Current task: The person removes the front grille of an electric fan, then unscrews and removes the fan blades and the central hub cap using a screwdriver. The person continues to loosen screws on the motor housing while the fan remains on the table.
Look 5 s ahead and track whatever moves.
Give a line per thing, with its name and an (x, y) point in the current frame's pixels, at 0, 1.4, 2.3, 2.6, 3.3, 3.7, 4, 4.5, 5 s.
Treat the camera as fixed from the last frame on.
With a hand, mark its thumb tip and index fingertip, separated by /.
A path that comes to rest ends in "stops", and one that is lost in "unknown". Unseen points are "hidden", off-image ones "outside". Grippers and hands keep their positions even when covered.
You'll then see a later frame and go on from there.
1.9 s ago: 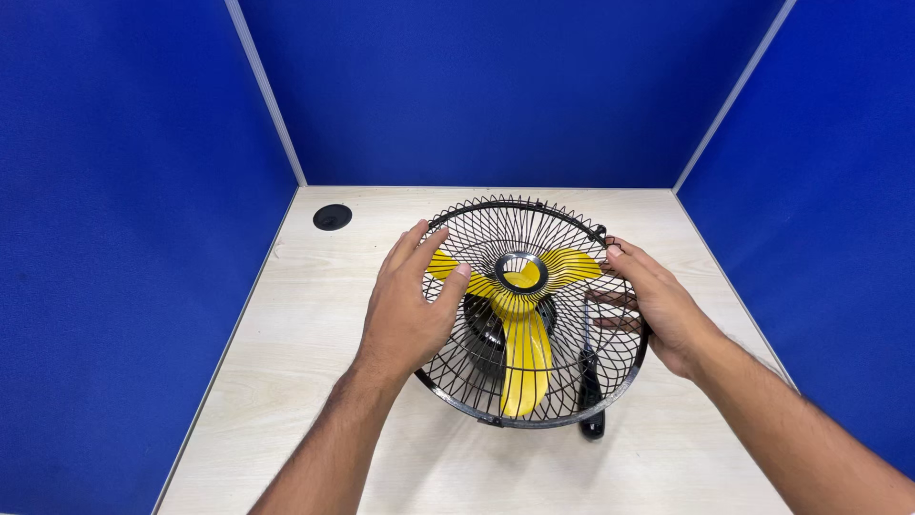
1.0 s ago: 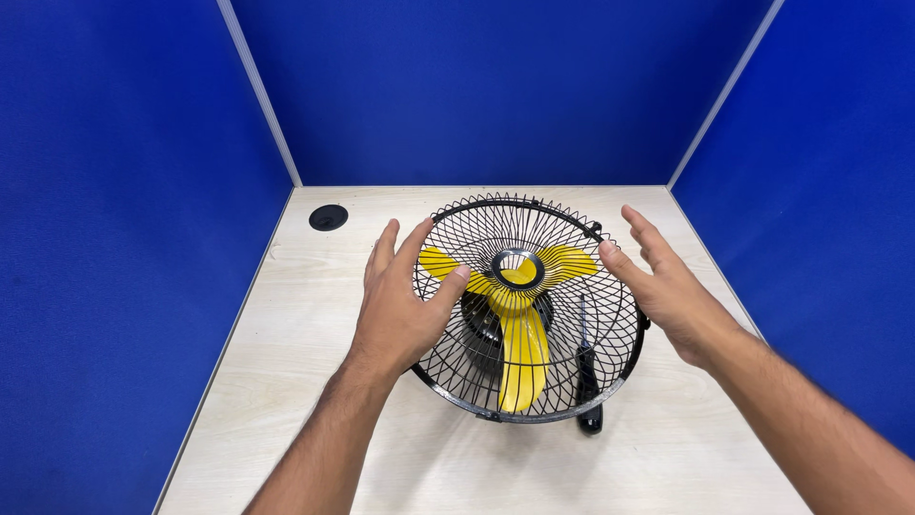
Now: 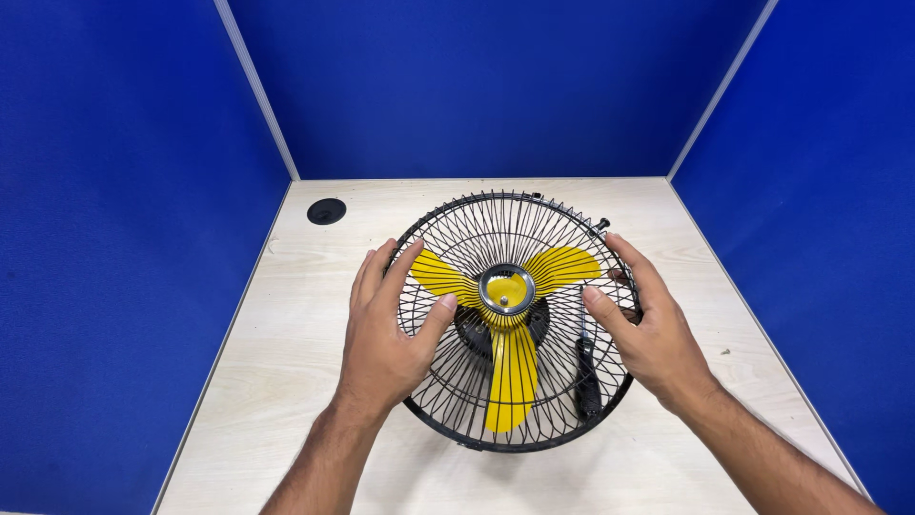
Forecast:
black wire front fan grille: (506, 289) (513, 262) (514, 270) (514, 269) (509, 280) (515, 278) (507, 265) (487, 231) (488, 233)
black fan body with rear grille: (502, 326) (502, 312) (510, 316) (512, 317) (504, 327) (510, 333) (503, 323) (481, 291) (481, 293)
yellow three-blade fan propeller: (505, 302) (509, 282) (514, 287) (512, 286) (506, 296) (512, 295) (505, 286) (485, 253) (486, 256)
black-handled screwdriver: (586, 362) (586, 362) (707, 315) (698, 310) (728, 300) (674, 288) (662, 293) (644, 287) (653, 301)
left hand: (449, 300)/(416, 248) (465, 265)/(450, 223) (544, 423)/(527, 296) (556, 425)/(531, 294) (505, 378)/(487, 304) (513, 319)/(480, 284) (459, 261)/(379, 248) (440, 217)/(389, 196) (446, 203)/(392, 188)
right hand: (590, 292)/(613, 243) (593, 347)/(598, 341) (691, 258)/(664, 274) (648, 267)/(647, 280) (671, 265)/(663, 270) (629, 262)/(616, 256) (631, 258)/(614, 261) (607, 249)/(598, 252) (613, 264)/(604, 272)

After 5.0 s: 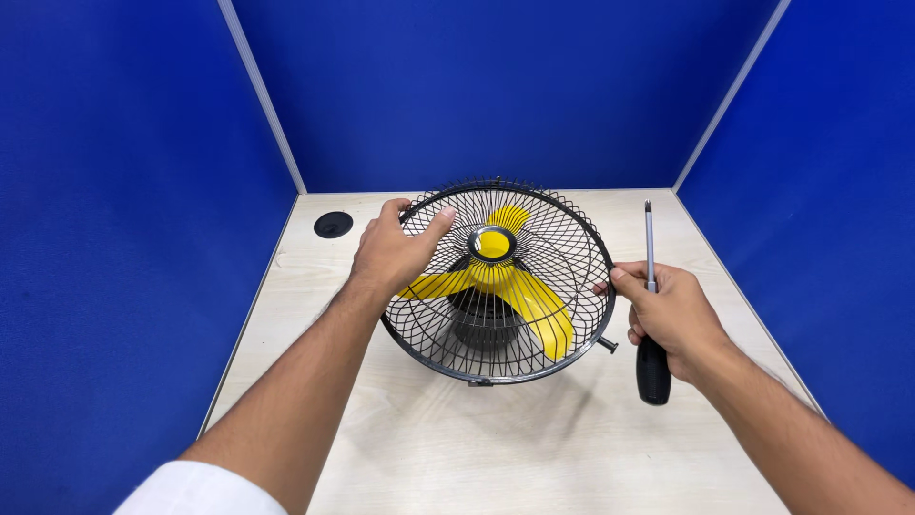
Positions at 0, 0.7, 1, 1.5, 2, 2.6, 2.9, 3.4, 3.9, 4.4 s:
black wire front fan grille: (492, 245) (495, 245) (492, 248) (492, 247) (489, 251) (501, 255) (504, 259) (506, 256) (506, 262) (516, 273)
black fan body with rear grille: (486, 303) (486, 305) (484, 308) (485, 307) (487, 308) (496, 308) (498, 315) (499, 314) (498, 318) (506, 325)
yellow three-blade fan propeller: (490, 267) (492, 269) (491, 272) (491, 272) (488, 274) (498, 279) (501, 283) (503, 280) (503, 286) (513, 294)
black-handled screwdriver: (652, 306) (662, 313) (670, 304) (669, 313) (660, 294) (687, 375) (679, 311) (684, 308) (691, 330) (668, 293)
left hand: (451, 216)/(400, 203) (456, 215)/(413, 197) (457, 216)/(416, 195) (458, 213)/(419, 194) (458, 213)/(428, 193) (472, 208)/(413, 212) (493, 208)/(443, 198) (504, 203)/(459, 191) (514, 211)/(474, 193) (546, 226)/(522, 195)
right hand: (615, 275)/(606, 283) (630, 280)/(615, 287) (624, 275)/(618, 302) (626, 271)/(614, 300) (610, 267)/(608, 247) (637, 318)/(632, 327) (637, 271)/(638, 258) (642, 272)/(628, 282) (647, 295)/(633, 306) (632, 255)/(617, 245)

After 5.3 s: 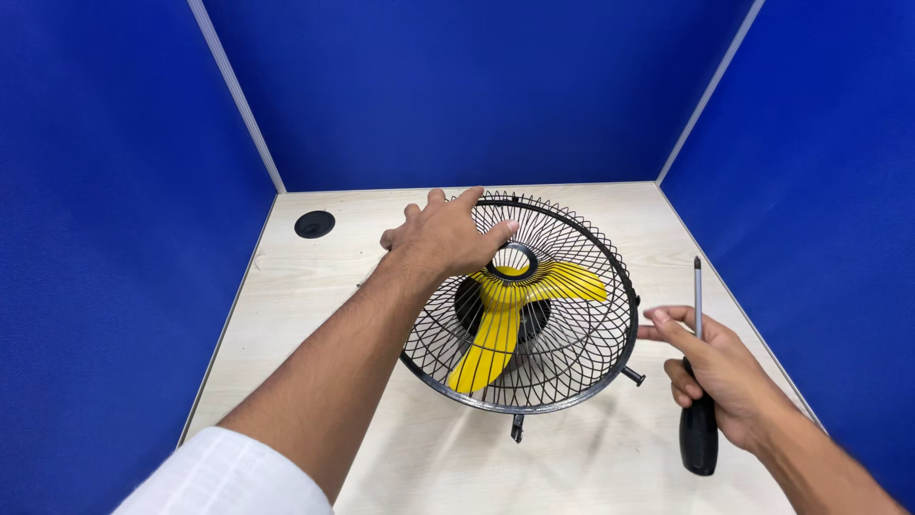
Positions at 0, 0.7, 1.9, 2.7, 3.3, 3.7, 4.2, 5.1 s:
black wire front fan grille: (510, 262) (503, 260) (503, 278) (505, 272) (504, 265) (502, 256) (485, 204) (606, 95)
black-handled screwdriver: (698, 370) (679, 347) (684, 322) (663, 277) (653, 267) (652, 291) (669, 263) (842, 134)
left hand: (513, 229)/(476, 193) (513, 224)/(487, 195) (520, 244)/(454, 197) (497, 270)/(453, 205) (494, 261)/(450, 211) (490, 252)/(442, 217) (469, 200)/(412, 152) (445, 218)/(397, 158)
right hand: (663, 313)/(649, 330) (640, 305)/(623, 317) (636, 278)/(628, 280) (621, 261)/(614, 265) (610, 245)/(601, 251) (610, 257)/(600, 251) (639, 204)/(614, 228) (786, 87)/(777, 96)

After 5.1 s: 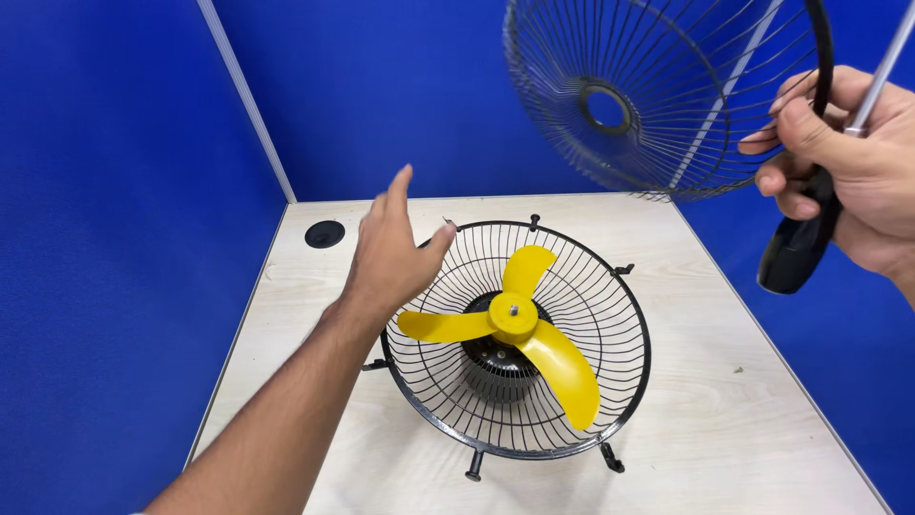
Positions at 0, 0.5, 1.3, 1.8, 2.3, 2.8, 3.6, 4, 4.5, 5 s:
black wire front fan grille: (608, 109) (632, 236) (636, 270) (631, 273) stops
black-handled screwdriver: (846, 149) (709, 273) (691, 341) (698, 362) (699, 372) (668, 319) (690, 298) (665, 269) (569, 289) (531, 309)
left hand: (449, 230)/(401, 170) (399, 274)/(412, 280) (389, 289)/(403, 294) (389, 294)/(405, 296) (410, 296)/(404, 290) (409, 304)/(399, 290) (400, 289)/(404, 286) (398, 292)/(377, 276) (416, 281)/(388, 248) (401, 283)/(385, 268)
right hand: (789, 102)/(780, 110) (672, 270)/(678, 256) (654, 330)/(657, 321) (658, 351)/(662, 341) (660, 358)/(677, 341) (653, 327)/(663, 276) (649, 243)/(656, 277) (634, 234)/(624, 246) (526, 322)/(515, 261) (520, 344)/(474, 316)

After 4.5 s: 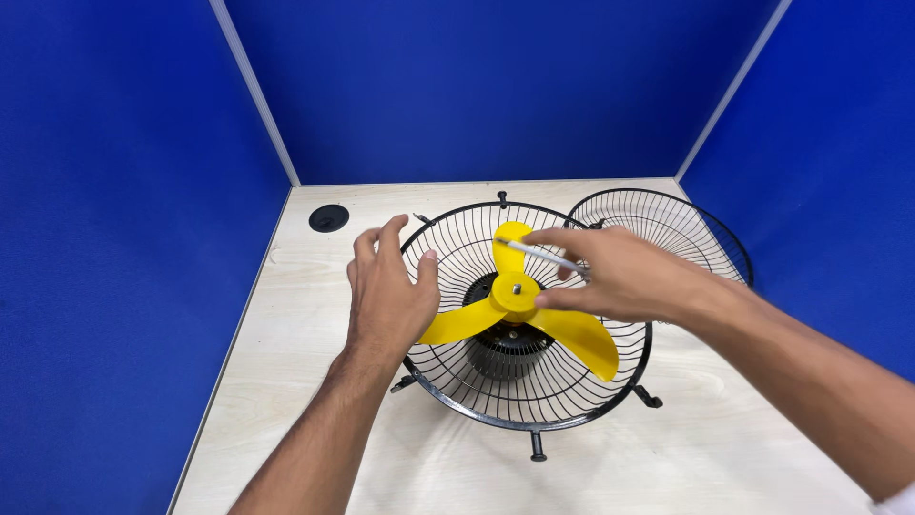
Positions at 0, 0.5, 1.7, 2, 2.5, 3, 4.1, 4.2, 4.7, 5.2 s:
black-handled screwdriver: (586, 272) (545, 291) (542, 294) (549, 265) (535, 290) (544, 293) (545, 293) (546, 293) (539, 278) (545, 279)
left hand: (428, 259)/(401, 225) (413, 261)/(397, 245) (445, 277)/(441, 277) (442, 275)/(437, 259) (408, 268)/(427, 231) (442, 272)/(441, 268) (435, 261)/(428, 235) (426, 255)/(417, 218) (424, 243)/(398, 213) (422, 250)/(412, 229)
right hand: (540, 304)/(531, 242) (532, 326)/(487, 296) (549, 309)/(489, 300) (527, 299)/(498, 247) (515, 323)/(496, 278) (548, 317)/(496, 295) (554, 309)/(494, 297) (552, 316)/(504, 309) (501, 307)/(503, 272) (536, 306)/(513, 312)

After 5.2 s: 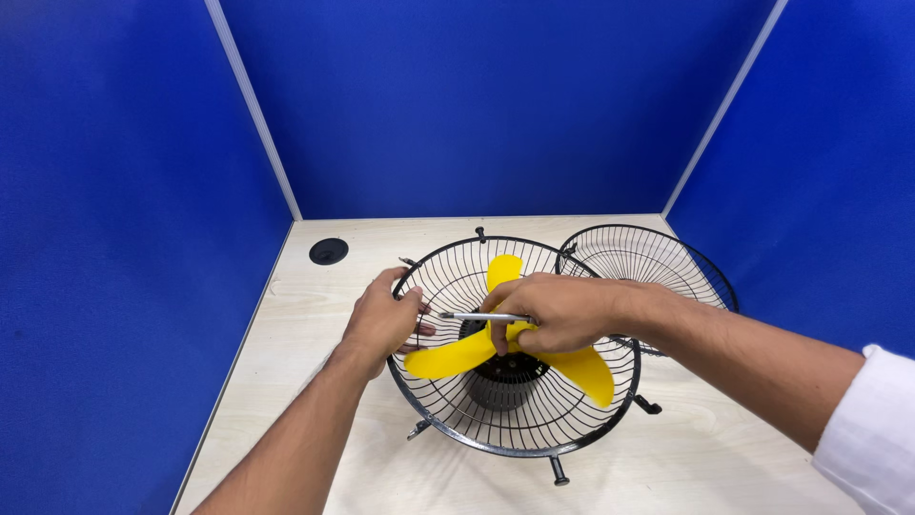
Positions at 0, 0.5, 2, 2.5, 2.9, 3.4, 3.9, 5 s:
yellow three-blade fan propeller: (512, 328) (506, 326) (506, 326) (497, 340) (505, 328) stops
black-handled screwdriver: (529, 319) (526, 317) (539, 320) (508, 334) (564, 302) (505, 305) (523, 330) (517, 329)
left hand: (411, 294)/(401, 274) (417, 278)/(407, 252) (395, 283)/(406, 273) (401, 277)/(412, 272) (403, 276)/(412, 272) (405, 274)/(414, 274) (402, 270)/(410, 271) (412, 277)/(417, 274)
right hand: (522, 346)/(500, 352) (519, 348)/(496, 309) (521, 353)/(510, 311) (517, 353)/(476, 359) (526, 324)/(537, 299) (500, 347)/(492, 316) (529, 353)/(513, 356) (526, 355)/(483, 340)

